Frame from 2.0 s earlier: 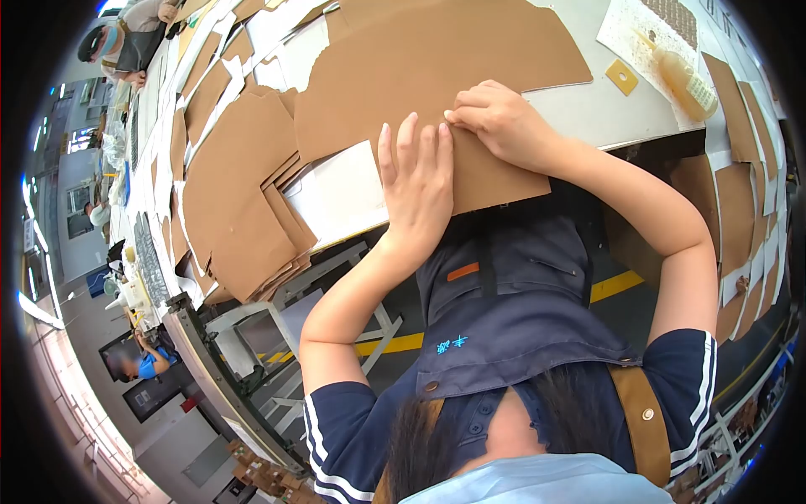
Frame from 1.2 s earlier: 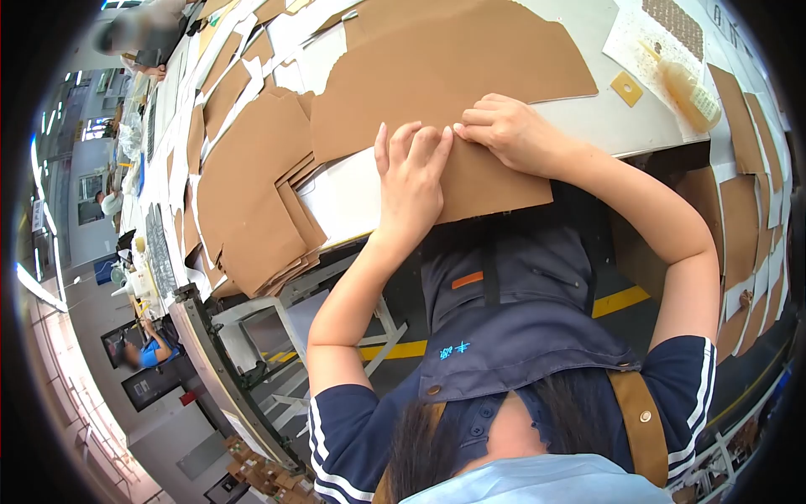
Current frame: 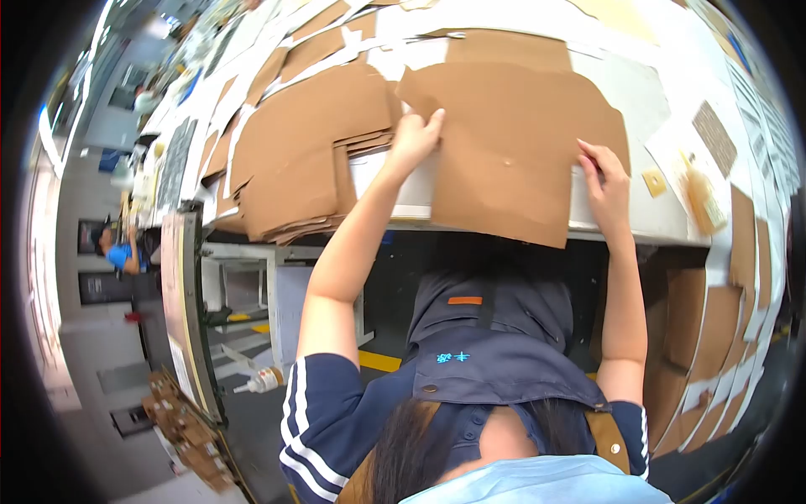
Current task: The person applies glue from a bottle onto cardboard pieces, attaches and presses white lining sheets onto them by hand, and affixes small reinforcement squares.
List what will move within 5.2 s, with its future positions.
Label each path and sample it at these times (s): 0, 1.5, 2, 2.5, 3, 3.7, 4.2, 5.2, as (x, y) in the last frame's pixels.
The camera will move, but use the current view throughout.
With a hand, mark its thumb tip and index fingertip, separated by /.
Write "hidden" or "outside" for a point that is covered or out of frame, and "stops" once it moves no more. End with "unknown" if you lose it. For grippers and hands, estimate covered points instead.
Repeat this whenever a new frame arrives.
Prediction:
brown T-shaped panel: (510, 132) (299, 118) (299, 136) stops
brown T-shaped panel with white backing: (506, 50) (503, 44) (515, 86) (518, 123) stops
small yellow square template: (655, 183) (655, 183) (655, 183) (653, 181) (649, 178) (523, 140) stops
left hand: (445, 109)/(433, 131) (256, 195)/(257, 164) (260, 235)/(272, 193) (484, 185)/(502, 165) (506, 163)/(517, 152) (494, 151)/(513, 136) (493, 156)/(515, 137) (499, 158)/(523, 145)
right hand: (585, 158)/(582, 144) (549, 58)/(546, 55) (574, 144)/(550, 121) (643, 189)/(658, 171) (644, 182)/(665, 162) (527, 153)/(535, 99) (536, 152)/(541, 149) (558, 145)/(557, 136)

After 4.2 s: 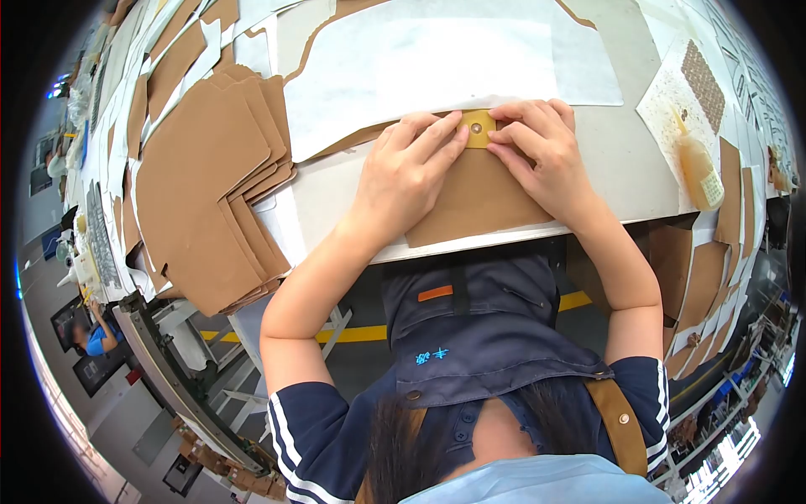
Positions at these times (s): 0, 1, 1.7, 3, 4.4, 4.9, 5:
small yellow square template: (476, 129) (498, 133) (498, 142) (480, 137) stops
small round metal disc: hidden hidden (685, 109) (496, 99) (478, 124) stops
left hand: (435, 159)/(465, 130) (446, 164)/(479, 140) (450, 163)/(481, 145) (449, 163)/(474, 144) stops
right hand: (498, 144)/(505, 142) (531, 136)/(529, 124) (683, 111)/(685, 110) (504, 102)/(496, 98) (484, 118)/(489, 112) (485, 118)/(486, 108) (491, 125)/(486, 116)

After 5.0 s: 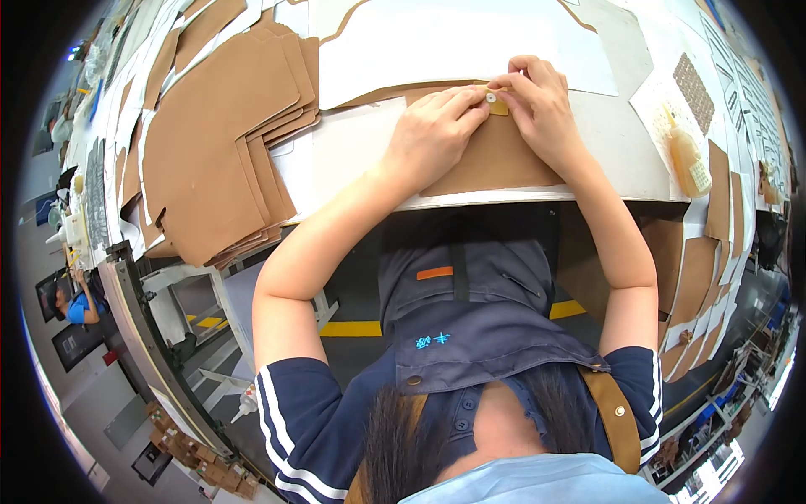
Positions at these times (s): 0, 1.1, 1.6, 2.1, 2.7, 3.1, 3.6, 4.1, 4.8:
small yellow square template: (494, 102) (499, 97) (561, 113) (617, 135) stops
left hand: (465, 120)/(485, 108) (468, 115)/(472, 98) (461, 117)/(487, 97) (463, 112)/(492, 97) (455, 118)/(489, 94) (459, 121)/(492, 92) (460, 117)/(490, 92) (463, 120)/(486, 104) (461, 122)/(482, 100)
right hand: (504, 95)/(500, 86) (491, 110)/(493, 93) (636, 128)/(639, 115) (475, 212)/(469, 203) (469, 201)/(466, 188) (469, 193)/(467, 183) (463, 188)/(460, 177) (552, 230)/(535, 239) (513, 114)/(496, 101)

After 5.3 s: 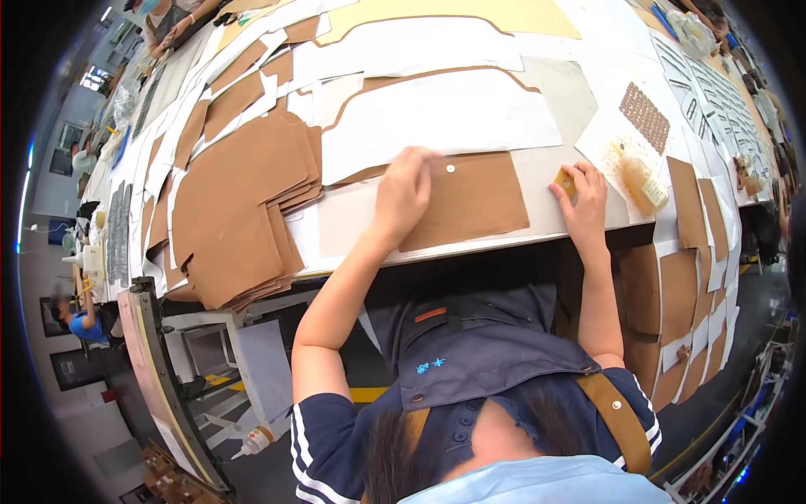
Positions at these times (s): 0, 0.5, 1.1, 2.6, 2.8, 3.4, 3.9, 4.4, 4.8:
amber glue squeeze bottle: (640, 184) (642, 185) (656, 166) (449, 130) (439, 128) (435, 128) (433, 131) (443, 171) (536, 130)
left hand: (425, 170)/(437, 159) (394, 128)/(373, 99) (383, 115)/(378, 116) (390, 119)/(378, 119) (391, 118)/(384, 119) stops
right hand: (553, 186)/(566, 169) (639, 176)/(673, 174) (671, 166)/(674, 164) (451, 128)/(456, 90) (439, 123)/(447, 91) (437, 121)/(439, 89) (436, 129)/(434, 92) (445, 174)/(436, 129) (573, 122)/(531, 110)

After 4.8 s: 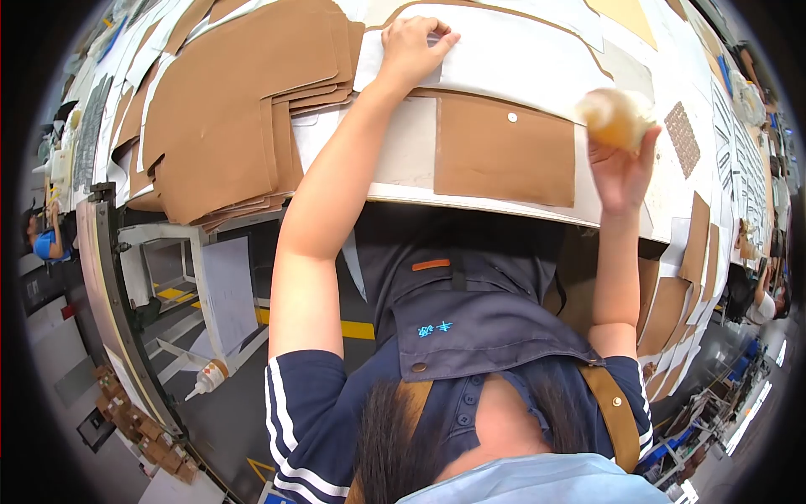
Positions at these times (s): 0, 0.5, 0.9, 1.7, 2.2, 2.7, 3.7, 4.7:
amber glue squeeze bottle: (615, 118) (656, 128) (649, 124) (652, 202) (629, 266) (595, 268) (581, 188) (481, 121)
left hand: (456, 39)/(447, 36) (459, 38)/(446, 38) (458, 37)/(446, 38) (456, 38)/(442, 35) (453, 37)/(438, 33) (454, 37)/(441, 33) (447, 34)/(445, 39) (457, 29)/(463, 26)
right hand: (659, 133)/(618, 98) (679, 134)/(675, 109) (667, 127)/(665, 100) (684, 213)/(665, 169) (631, 280)/(658, 269) (580, 286)/(631, 275) (614, 208)/(610, 178) (464, 137)/(528, 102)

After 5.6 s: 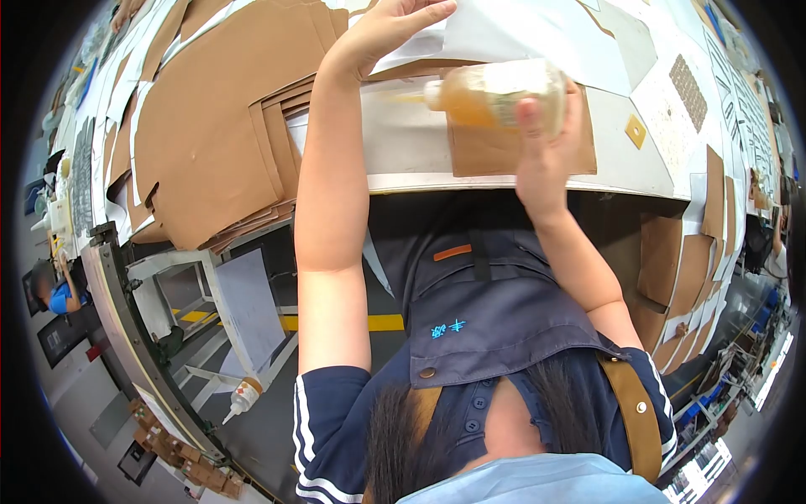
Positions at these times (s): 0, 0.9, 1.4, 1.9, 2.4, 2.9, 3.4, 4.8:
amber glue squeeze bottle: (497, 96) (662, 37) (668, 50) stops
white rectangular lining sheet: (519, 30) (531, 28) (522, 28) (539, 32) (530, 108) (519, 125) stops
left hand: (450, 7)/outside (485, 14)/outside outside/(492, 2) outside (470, 147)/(477, 141) (444, 171)/(461, 163) (476, 222)/(475, 166) (596, 157)/(578, 82)
right hand: (519, 96)/(542, 67) (659, 41)/(637, 23) (580, 13)/(564, 11) (632, 35)/(609, 28) (607, 151)/(602, 144) (592, 176)/(593, 164) (585, 194)/(591, 169) (621, 150)/(623, 140)

